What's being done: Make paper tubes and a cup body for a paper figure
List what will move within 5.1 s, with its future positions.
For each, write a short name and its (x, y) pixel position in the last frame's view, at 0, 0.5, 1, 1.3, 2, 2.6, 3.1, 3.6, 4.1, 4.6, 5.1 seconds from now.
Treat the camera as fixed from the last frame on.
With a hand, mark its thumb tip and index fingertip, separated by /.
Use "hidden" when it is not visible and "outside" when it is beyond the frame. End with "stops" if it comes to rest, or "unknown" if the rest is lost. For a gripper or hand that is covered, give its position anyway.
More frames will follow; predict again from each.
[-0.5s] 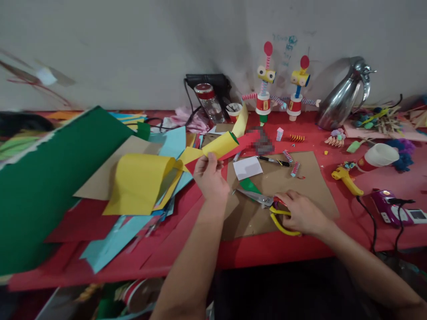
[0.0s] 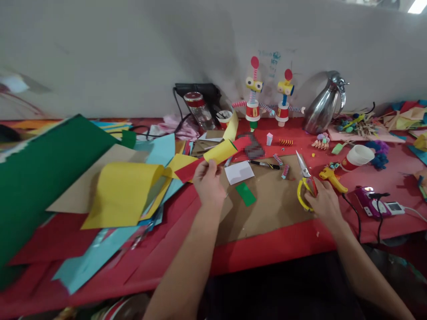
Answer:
yellow paper tube: (220, 152) (267, 203) (263, 204) (255, 190) (237, 159) (266, 173) stops
scissors with yellow and red handles: (306, 180) (303, 170) stops
long red paper strip: (200, 165) (200, 165) (180, 159) (129, 150) (170, 181) stops
curled yellow paper sheet: (123, 193) (123, 193) (123, 193) (102, 185) (111, 186) stops
left hand: (215, 155)/(212, 164) (259, 199)/(255, 195) (262, 199)/(261, 198) unknown
right hand: (308, 190)/(308, 179) (276, 166)/(266, 167) (217, 148)/(217, 148) (175, 147)/(179, 147) (315, 196)/(311, 190) (310, 185)/(307, 178) (279, 179)/(277, 164) (250, 212)/(245, 198) (251, 206)/(250, 201) (255, 206)/(251, 201) (257, 190)/(260, 188)

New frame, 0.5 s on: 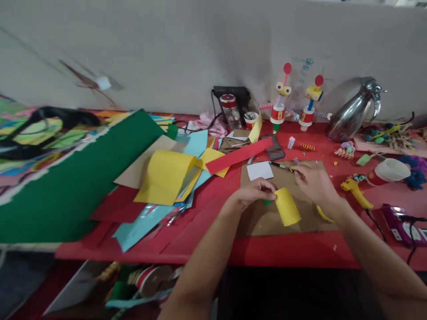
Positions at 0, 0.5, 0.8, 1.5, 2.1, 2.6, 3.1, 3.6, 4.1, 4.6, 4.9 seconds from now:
yellow paper tube: (288, 206) (283, 206) (276, 191) (260, 160) (286, 176) stops
long red paper strip: (239, 155) (213, 154) (176, 142) (202, 172) stops
curled yellow paper sheet: (165, 176) (165, 176) (151, 168) (156, 170) stops
small green paper strip: (268, 202) (268, 202) (268, 202) (268, 202) (268, 202) (268, 202) (268, 202) (261, 198) (262, 200) (270, 192) (281, 184)
right hand: (297, 170)/(287, 170) (242, 147)/(242, 147) (208, 143)/(210, 143) (335, 206)/(330, 200) (328, 194)/(326, 187) (298, 183)/(296, 169) (266, 211)/(262, 197) (268, 206)/(267, 201) (271, 206)/(268, 201) (277, 191)/(279, 189) (282, 187)/(283, 184)

